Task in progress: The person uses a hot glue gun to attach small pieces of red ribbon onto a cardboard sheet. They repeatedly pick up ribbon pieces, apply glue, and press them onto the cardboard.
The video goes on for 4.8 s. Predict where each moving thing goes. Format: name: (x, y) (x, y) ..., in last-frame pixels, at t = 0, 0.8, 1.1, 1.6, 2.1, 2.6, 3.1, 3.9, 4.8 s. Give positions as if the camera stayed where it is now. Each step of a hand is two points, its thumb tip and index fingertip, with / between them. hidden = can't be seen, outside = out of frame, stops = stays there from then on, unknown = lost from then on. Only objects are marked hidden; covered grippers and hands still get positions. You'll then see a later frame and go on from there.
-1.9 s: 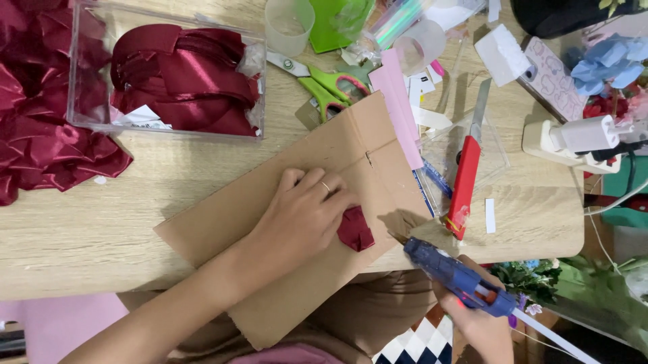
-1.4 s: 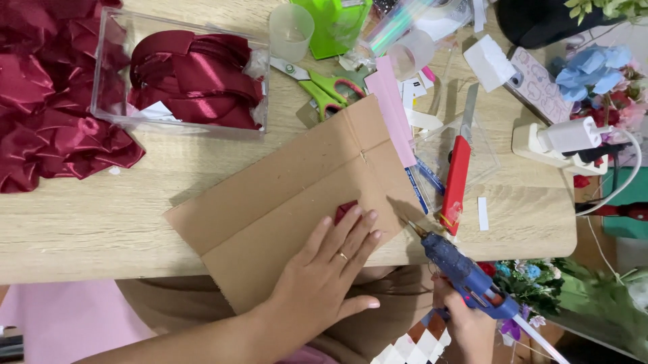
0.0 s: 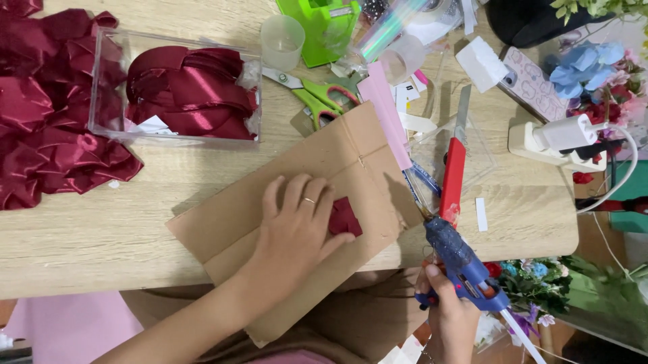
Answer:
blue hot glue gun: (462, 263) (449, 233) (449, 230) (456, 236) (458, 244) (454, 248) (450, 248) (382, 217) (396, 207)
small red ribbon piece: (343, 217) (74, 129) hidden hidden hidden hidden hidden hidden hidden
small red ribbon piece: hidden hidden hidden hidden hidden (331, 183) (342, 202) (340, 196) (339, 193)
left hand: (353, 236)/(326, 189) (57, 137)/(106, 111) outside (170, 80)/(188, 44) (161, 56)/(161, 56) (327, 196)/(328, 194) (341, 227)/(340, 200) (328, 226)/(332, 200) (328, 221)/(332, 198)
right hand: (430, 265)/(432, 263) (423, 245)/(426, 245) (423, 243)/(426, 245) (429, 249)/(433, 251) (428, 249)/(430, 249) (424, 254)/(426, 251) (423, 254)/(424, 258) (377, 231)/(377, 219) (385, 215)/(379, 177)

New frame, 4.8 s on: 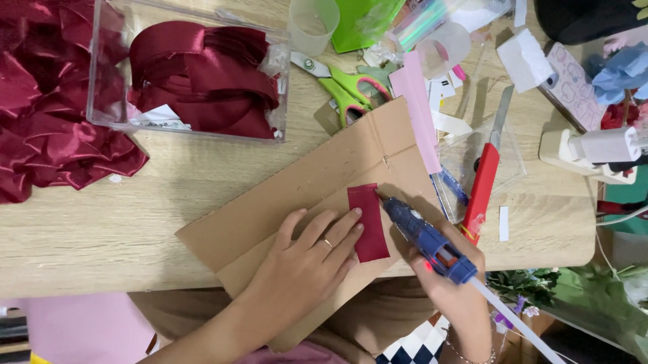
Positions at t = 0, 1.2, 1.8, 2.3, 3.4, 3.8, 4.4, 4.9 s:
blue hot glue gun: (427, 240) (454, 293) (424, 300) (445, 299) (444, 295) (443, 298) (428, 280) (427, 275)
small red ribbon piece: (369, 222) (371, 215) (370, 216) (369, 216) (366, 212) (362, 210) stops
left hand: (355, 253)/(360, 227) (351, 247)/(363, 219) (350, 242)/(361, 220) (351, 241)/(359, 220) (335, 229)/(349, 234) (344, 228)/(351, 225) (343, 219)/(348, 232) (351, 237)/(351, 253)
right hand: (414, 246)/(411, 204) (439, 301)/(437, 292) (418, 308)/(406, 295) (438, 303)/(429, 295) (430, 303)/(427, 294) (430, 305)/(423, 289) (417, 293)/(414, 279) (417, 291)/(425, 286)

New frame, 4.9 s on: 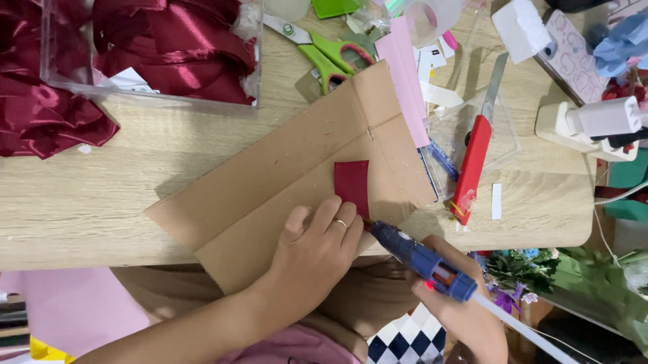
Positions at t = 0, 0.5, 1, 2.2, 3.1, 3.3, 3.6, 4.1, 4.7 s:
blue hot glue gun: (422, 261) (454, 279) (440, 278) (429, 243) (434, 245) (433, 246) (437, 247) (437, 249) (433, 245)
left hand: (344, 221)/(345, 237) (357, 218)/(338, 243) (339, 220)/(346, 230) (341, 244)/(359, 223) (343, 250)/(356, 232) (344, 250)/(356, 234) (342, 250)/(358, 228) (355, 246)/(367, 218) (348, 248)/(366, 216)
right hand: (412, 276)/(420, 272) (429, 289)/(431, 279) (421, 286)/(423, 282) (431, 267)/(440, 258) (436, 270)/(440, 262) (434, 272)/(441, 266) (436, 273)/(436, 264) (439, 275)/(442, 269) (432, 267)/(448, 267)

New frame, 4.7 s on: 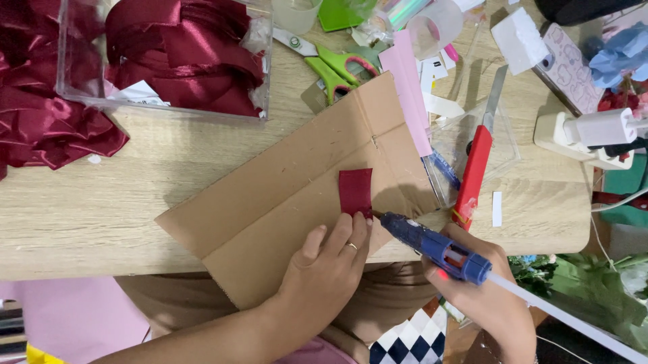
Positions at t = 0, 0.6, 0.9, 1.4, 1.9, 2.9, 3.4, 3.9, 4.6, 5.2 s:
blue hot glue gun: (433, 247) (432, 250) (425, 250) (427, 243) (425, 244) (418, 248) (421, 261) (420, 254) (426, 243) (442, 223)
small red ribbon piece: (355, 193) (354, 196) (354, 198) (356, 196) (365, 182) (268, 150) hidden hidden (377, 181) (385, 184)
left hand: (352, 249)/(368, 218) (348, 252)/(366, 223) (349, 251)/(365, 225) (346, 250)/(360, 226) (352, 189)/(342, 159) (262, 160)/(267, 127) unknown
right hand: (433, 268)/(448, 267) (431, 268)/(446, 270) (427, 267)/(445, 270) (423, 263)/(434, 260) (409, 252)/(424, 257) (411, 270)/(423, 269) (414, 283)/(427, 284) (411, 275)/(427, 278) (404, 252)/(409, 271) (418, 229)/(423, 244)

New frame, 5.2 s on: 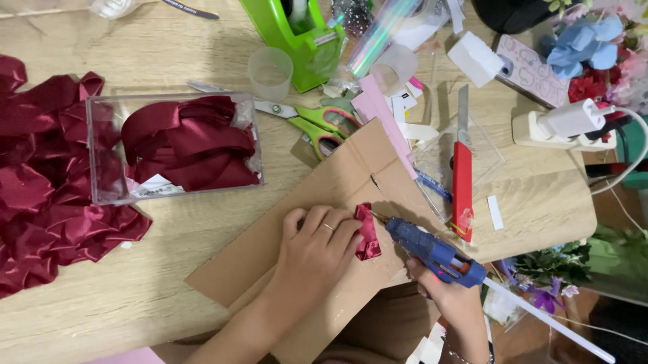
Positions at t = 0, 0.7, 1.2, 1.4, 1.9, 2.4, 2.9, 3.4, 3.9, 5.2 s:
blue hot glue gun: (433, 252) (431, 261) (433, 263) (428, 267) (441, 235) (427, 220) (468, 256) (446, 250) stops
small red ribbon piece: (367, 232) (371, 229) (372, 229) (374, 230) (377, 228) (379, 232) (382, 228) stops
left hand: (360, 228)/(356, 226) (355, 217)/(359, 227) (352, 218)/(363, 223) (362, 220)/(361, 230) (338, 218)/(363, 228) (350, 233)/(368, 229) (347, 233)/(367, 227) (350, 234)/(372, 226) (352, 231)/(371, 224) (350, 224)/(367, 225)
right hand: (412, 261)/(419, 274) (412, 268)/(416, 264) (412, 267)/(419, 265) (411, 274)/(425, 279) (443, 259)/(440, 248) (444, 250)/(451, 243) (453, 274)/(453, 260) (450, 271)/(456, 263) (450, 268)/(459, 261) (436, 264)/(440, 257)

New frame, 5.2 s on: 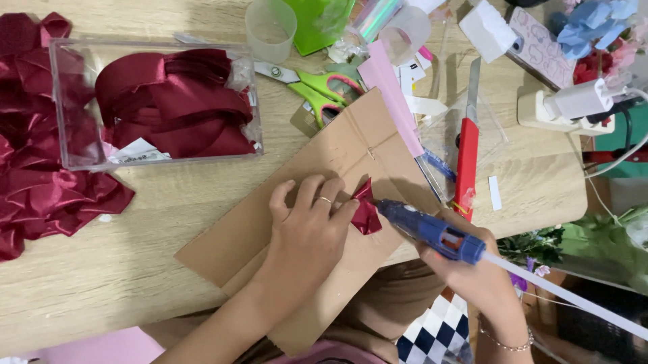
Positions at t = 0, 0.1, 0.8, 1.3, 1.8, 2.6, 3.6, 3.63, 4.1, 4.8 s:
blue hot glue gun: (429, 231) (449, 230) (429, 234) (422, 234) (425, 240) (419, 239) (422, 247) (431, 249) (432, 243) (426, 238)
small red ribbon piece: (366, 208) (364, 209) (357, 210) (352, 215) (354, 218) (352, 218) (349, 220) (350, 219) (354, 216) (356, 215)
left hand: (333, 207)/(351, 208) (331, 207)/(348, 211) (334, 186)/(344, 182) (321, 193)/(336, 203) (341, 198)/(334, 209) (332, 198)/(340, 204) (325, 191)/(330, 194) (325, 189)/(330, 195) (331, 189)/(331, 196) (337, 189)/(336, 191)
right hand: (421, 246)/(425, 238) (426, 244)/(434, 238) (410, 242)/(411, 235) (404, 240)/(419, 245) (411, 252)/(425, 253) (422, 259)/(423, 250) (417, 260)/(429, 258) (420, 260)/(436, 260) (417, 254)/(430, 254) (418, 251)/(426, 249)

